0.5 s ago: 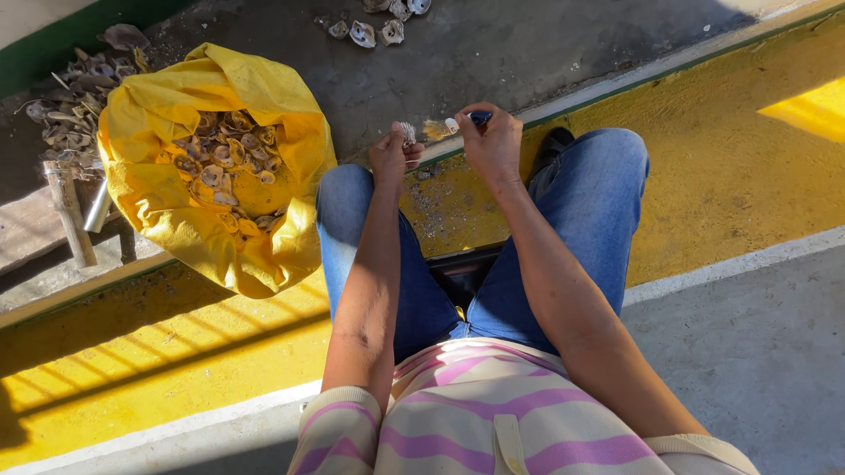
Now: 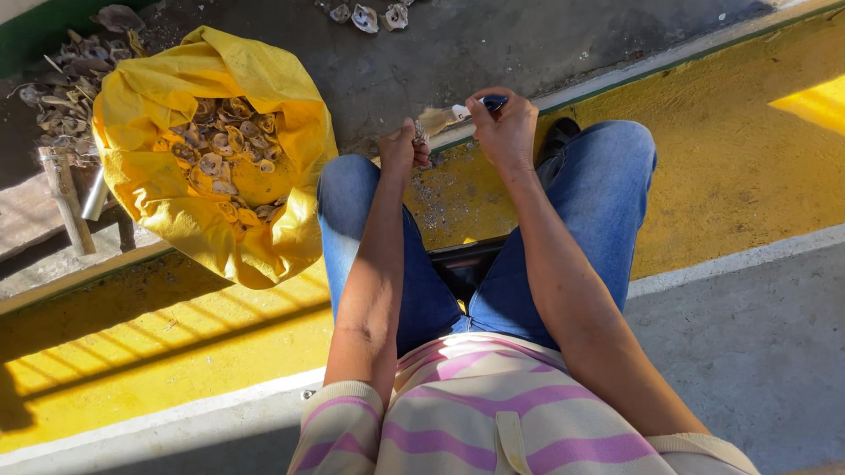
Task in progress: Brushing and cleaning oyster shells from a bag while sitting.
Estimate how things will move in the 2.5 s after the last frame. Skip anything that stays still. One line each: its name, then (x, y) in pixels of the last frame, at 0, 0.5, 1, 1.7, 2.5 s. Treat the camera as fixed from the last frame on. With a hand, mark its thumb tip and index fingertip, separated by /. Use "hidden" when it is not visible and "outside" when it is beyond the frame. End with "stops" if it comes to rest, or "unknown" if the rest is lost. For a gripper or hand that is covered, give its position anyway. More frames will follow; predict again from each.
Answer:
paintbrush with dark blue handle: (462, 112) (476, 96) (480, 104) (469, 102) (456, 115)
left hand: (410, 121)/(422, 131) (440, 133)/(427, 126) (442, 136)/(423, 126) (400, 114)/(416, 126) (410, 130)/(416, 136)
right hand: (470, 99)/(470, 102) (487, 83)/(486, 87) (487, 91)/(490, 94) (476, 93)/(476, 94) (462, 101)/(465, 104)

